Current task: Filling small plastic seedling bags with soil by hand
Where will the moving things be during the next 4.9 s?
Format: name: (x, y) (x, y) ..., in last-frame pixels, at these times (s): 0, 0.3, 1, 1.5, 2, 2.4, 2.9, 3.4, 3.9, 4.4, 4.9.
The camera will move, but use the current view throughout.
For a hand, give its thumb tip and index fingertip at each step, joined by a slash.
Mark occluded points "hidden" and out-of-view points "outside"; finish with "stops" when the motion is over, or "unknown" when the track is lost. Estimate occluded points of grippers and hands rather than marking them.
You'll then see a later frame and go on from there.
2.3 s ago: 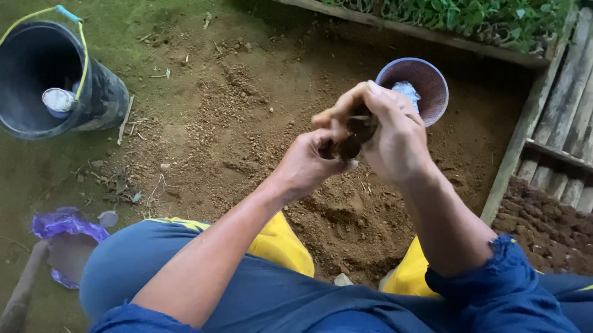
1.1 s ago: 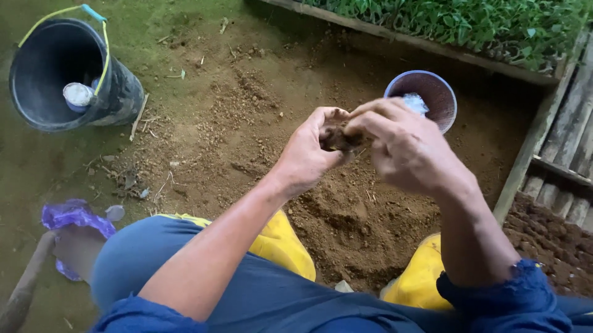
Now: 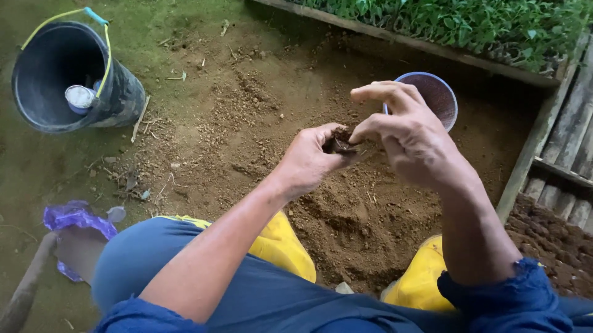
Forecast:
left hand: (358, 157)/(358, 145) (356, 159)/(349, 152) (353, 158)/(359, 133) (352, 157)/(357, 128) (352, 157)/(358, 124) (350, 155)/(355, 128) (356, 154)/(352, 127) (351, 166)/(350, 134) (347, 161)/(354, 145) (356, 166)/(347, 118) (357, 162)/(348, 115)
right hand: (380, 129)/(357, 142) (386, 136)/(357, 145) (384, 137)/(351, 138) (383, 138)/(354, 141) (383, 136)/(365, 107) (375, 143)/(359, 111) (332, 205)/(327, 183) (371, 147)/(362, 142) (386, 141)/(355, 125) (355, 160)/(353, 134) (353, 155)/(349, 129)

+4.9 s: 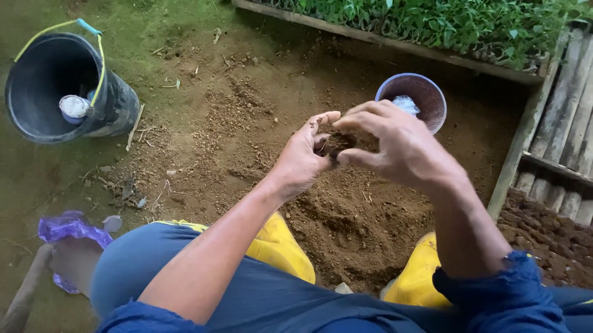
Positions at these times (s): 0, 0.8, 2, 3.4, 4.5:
small soil-filled plastic seedling bag: (339, 145) (332, 143) outside outside outside
left hand: (348, 157)/(337, 111) (344, 158)/(332, 113) (329, 176)/(328, 127) (280, 166)/(285, 133) (287, 170)/(291, 138)
right hand: (343, 151)/(338, 124) (359, 121)/(355, 112) outside outside outside

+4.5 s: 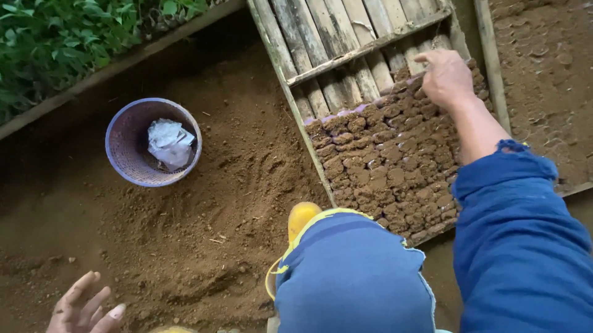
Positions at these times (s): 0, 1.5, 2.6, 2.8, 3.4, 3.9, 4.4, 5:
left hand: (117, 317)/(92, 280) (125, 314)/(104, 274) (129, 313)/(108, 272) (129, 315)/(109, 274) (125, 319)/(104, 279) (127, 311)/(107, 270) (127, 311)/(108, 272) (90, 290)/(110, 271)
right hand: (430, 64)/(418, 60) (397, 115)/(385, 107) (365, 131)/(351, 117) (345, 120)/(328, 111) (323, 132)/(310, 122) (403, 96)/(399, 93) (407, 96)/(387, 84) (432, 94)/(422, 84)

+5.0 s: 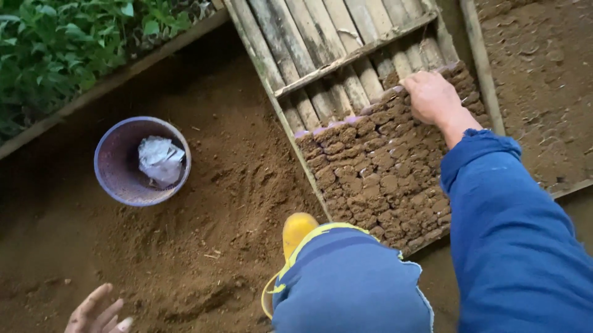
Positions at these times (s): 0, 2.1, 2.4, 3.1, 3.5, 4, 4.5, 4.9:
small clear plastic seedling bag: hidden hidden hidden hidden hidden hidden (162, 154) (21, 265)
left hand: (86, 307)/(107, 287) (94, 145)/(120, 101) (242, 273)/(267, 252) (238, 328)/(226, 305) (214, 328)/(203, 304) outside/(191, 302) (179, 309)/(164, 286) (34, 289)/(28, 274)

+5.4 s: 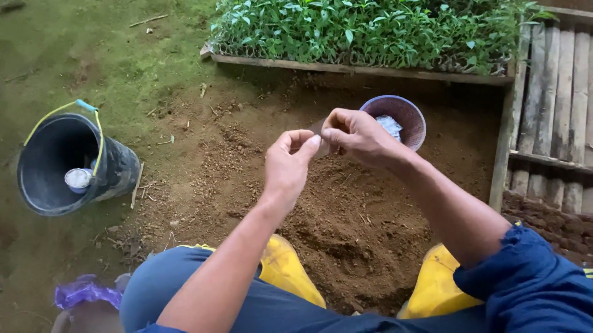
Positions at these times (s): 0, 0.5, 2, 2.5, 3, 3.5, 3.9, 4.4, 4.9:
small clear plastic seedling bag: (320, 139) (318, 134) (320, 136) (311, 120) (313, 113) (314, 116) (322, 128) (331, 131) (324, 140)
left hand: (318, 143)/(319, 139) (318, 134)/(312, 128) (308, 117)/(316, 147) (272, 112)/(307, 137) (314, 126)/(309, 128) (307, 120)/(310, 124) (313, 128)/(318, 125) (319, 139)/(326, 122) (320, 164)/(324, 142)
right hand: (322, 134)/(324, 139) (319, 138)/(323, 138) (322, 117)/(331, 149) (322, 123)/(323, 123) (322, 119)/(324, 121) (324, 122)/(324, 125) (328, 124)/(329, 125) (338, 122)/(331, 124) (303, 212)/(296, 195)

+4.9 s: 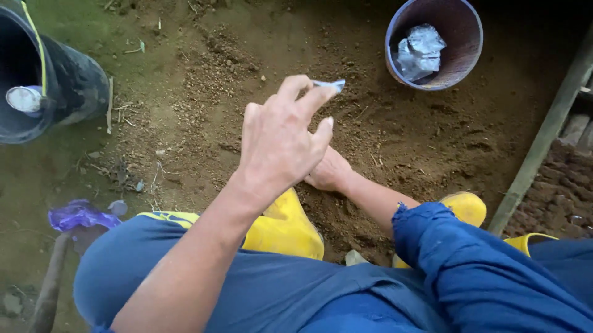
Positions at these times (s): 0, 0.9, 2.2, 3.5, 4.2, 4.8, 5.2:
small clear plastic seedling bag: (329, 86) (335, 108) (340, 113) (316, 103) (310, 106) (303, 96) (316, 108)
left hand: (323, 121)/(330, 88) (319, 143)/(334, 119) (317, 143)/(337, 123) (331, 126)/(318, 83) (324, 123)/(327, 89) (318, 120)/(316, 84) (327, 129)/(328, 94)
right hand: (300, 167)/(292, 147) (370, 57)/(360, 76) (339, 93)/(323, 44) (312, 119)/(303, 100) (352, 77)/(331, 69) (328, 187)/(319, 180) (339, 100)/(338, 121)

